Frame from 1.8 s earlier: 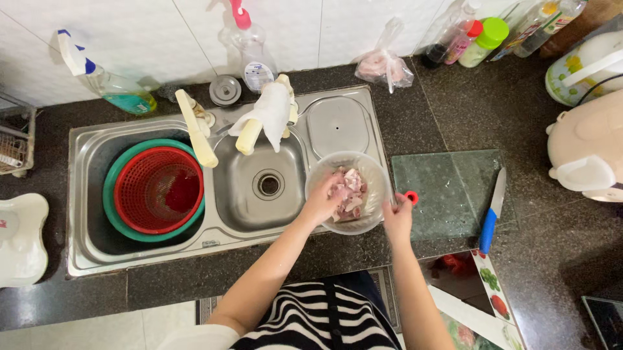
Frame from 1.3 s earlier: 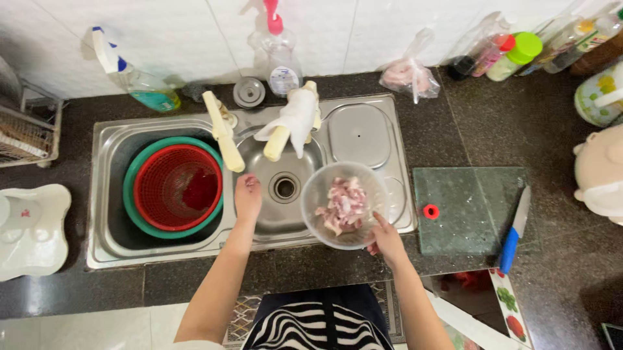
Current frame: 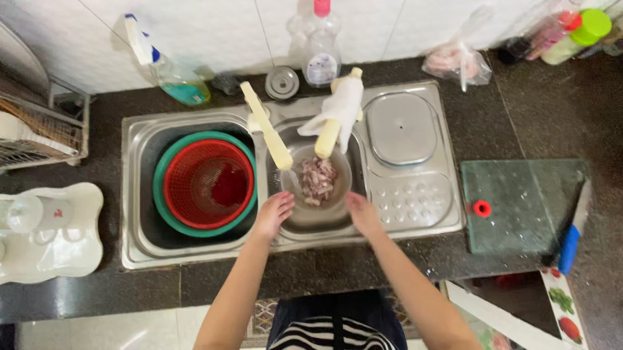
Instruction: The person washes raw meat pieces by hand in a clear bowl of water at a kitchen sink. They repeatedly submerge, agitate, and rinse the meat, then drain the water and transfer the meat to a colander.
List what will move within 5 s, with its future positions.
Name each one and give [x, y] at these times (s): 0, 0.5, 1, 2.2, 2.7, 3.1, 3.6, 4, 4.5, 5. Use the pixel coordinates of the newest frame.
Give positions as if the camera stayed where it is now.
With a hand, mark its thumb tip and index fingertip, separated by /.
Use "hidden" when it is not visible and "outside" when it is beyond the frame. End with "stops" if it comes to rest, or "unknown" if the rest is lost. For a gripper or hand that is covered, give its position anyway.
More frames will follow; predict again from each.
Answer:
clear plastic bowl: [316, 181] [316, 181] [316, 181] [308, 178] [295, 182] [299, 185] [292, 186] [284, 188] [279, 188] [278, 188]
raw meat pieces: [317, 180] [317, 180] [317, 180] [312, 176] [304, 185] [309, 189] [301, 189] [294, 193] [289, 192] [287, 193]
left hand: [279, 195]/[287, 192] [279, 237]/[286, 234] [226, 273]/[235, 266] [288, 190]/[289, 183] [309, 190]/[311, 166] [307, 178]/[304, 173] [301, 204]/[310, 177] [299, 188]/[296, 179] [285, 208]/[294, 176] [287, 188]/[287, 174]
right hand: [348, 200]/[349, 193] [392, 276]/[415, 241] [265, 254]/[266, 232] [328, 192]/[331, 190] [328, 209]/[332, 192] [332, 211]/[337, 193] [326, 212]/[332, 194] [319, 211]/[320, 196] [316, 206]/[318, 188] [315, 205]/[314, 193]

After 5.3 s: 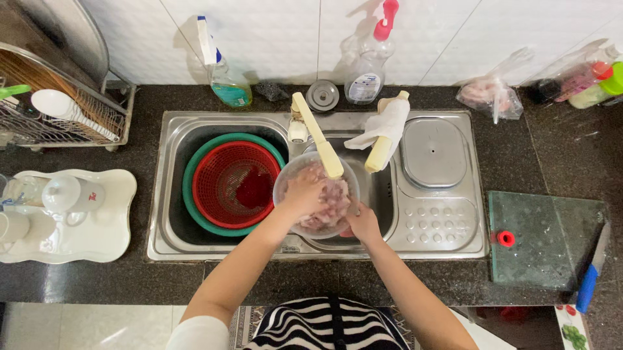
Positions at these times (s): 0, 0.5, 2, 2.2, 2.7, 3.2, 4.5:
clear plastic bowl: [316, 194] [316, 196] [317, 197] [317, 197] [318, 196] [317, 197] [333, 202]
left hand: [324, 208]/[328, 181] [330, 188]/[329, 187] [327, 217]/[334, 184] [321, 199]/[327, 186] [314, 178]/[311, 172] [291, 132]/[302, 138] [297, 181]/[294, 182]
right hand: [348, 214]/[346, 203] [348, 215]/[346, 203] [348, 218]/[347, 204] [348, 217]/[348, 205] [348, 217]/[345, 208] [346, 215]/[345, 211] [363, 222]/[363, 210]

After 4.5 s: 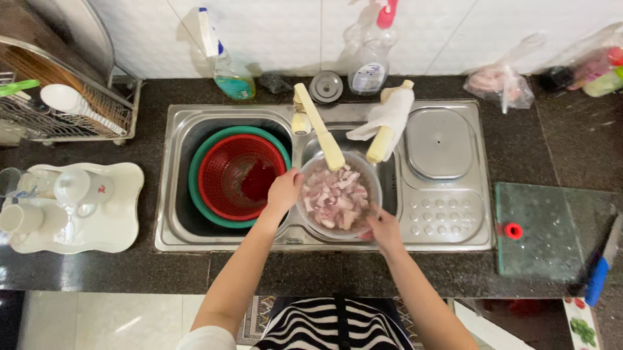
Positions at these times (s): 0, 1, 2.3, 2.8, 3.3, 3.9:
clear plastic bowl: [338, 196] [441, 214] stops
raw meat pieces: [336, 198] [439, 215] [436, 215] [449, 213] [437, 206] [437, 209]
left hand: [302, 175]/[299, 176] [404, 204]/[399, 197] [433, 199]/[426, 207] [434, 225]/[445, 191] [424, 217]/[435, 192] [434, 197]/[438, 192]
right hand: [369, 216]/[369, 205] [476, 231]/[475, 221] [446, 214]/[443, 216] [451, 226]/[454, 205] [437, 227]/[439, 197] [445, 211]/[444, 212]

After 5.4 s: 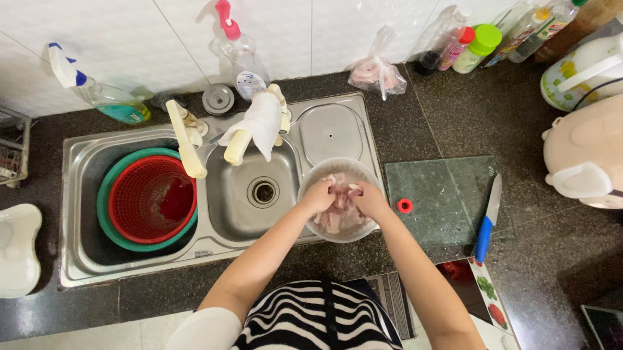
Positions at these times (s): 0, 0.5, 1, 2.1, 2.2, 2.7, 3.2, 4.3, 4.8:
left hand: [334, 191]/[336, 185] [328, 217]/[338, 183] [330, 194]/[334, 183] [343, 198]/[344, 191] [339, 190]/[340, 187] [334, 192]/[335, 187] [346, 200]/[345, 193] [340, 202]/[344, 195] [336, 197]/[339, 194]
right hand: [355, 196]/[353, 187] [342, 217]/[344, 181] [346, 201]/[345, 177] [352, 198]/[351, 188] [355, 199]/[353, 190] [361, 193]/[353, 193] [359, 192]/[355, 189] [355, 201]/[354, 194] [355, 201]/[353, 195]

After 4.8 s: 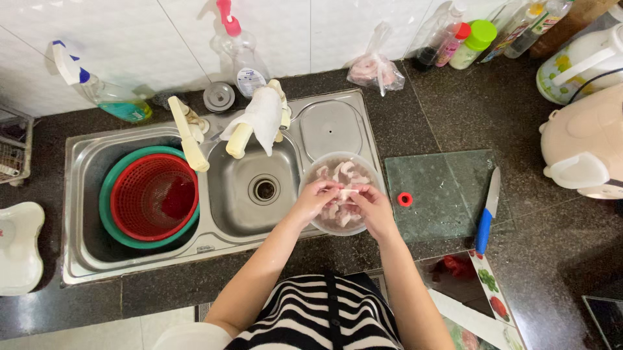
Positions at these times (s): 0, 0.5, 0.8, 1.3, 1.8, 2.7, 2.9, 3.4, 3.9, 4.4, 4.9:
left hand: [336, 191]/[340, 188] [338, 191]/[339, 188] [336, 188]/[340, 184] [339, 192]/[339, 186] [338, 193]/[340, 184] [341, 191]/[339, 188] [334, 201]/[336, 183] [332, 189]/[333, 180] [330, 180]/[333, 183] [331, 192]/[337, 168] [332, 181]/[333, 178]
right hand: [356, 194]/[353, 189] [353, 196]/[351, 186] [359, 187]/[353, 186] [352, 193]/[349, 189] [353, 194]/[352, 185] [353, 189]/[353, 186] [345, 198]/[355, 178] [343, 205]/[344, 179] [355, 189]/[356, 186] [345, 200]/[344, 171] [346, 187]/[343, 186]

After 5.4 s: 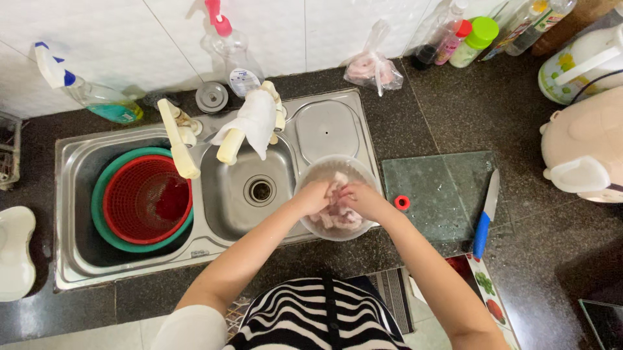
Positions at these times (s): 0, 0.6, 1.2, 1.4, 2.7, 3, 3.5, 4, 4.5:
left hand: [328, 199]/[331, 192] [329, 210]/[332, 199] [330, 190]/[329, 191] [334, 188]/[333, 184] [321, 207]/[332, 177] [324, 204]/[330, 182] [323, 203]/[332, 187] [331, 212]/[332, 191] [313, 214]/[309, 194]
right hand: [343, 198]/[341, 197] [340, 216]/[339, 187] [349, 194]/[348, 189] [350, 198]/[349, 188] [338, 207]/[347, 176] [335, 213]/[336, 177] [337, 207]/[340, 189] [366, 201]/[373, 186] [371, 214]/[369, 204]

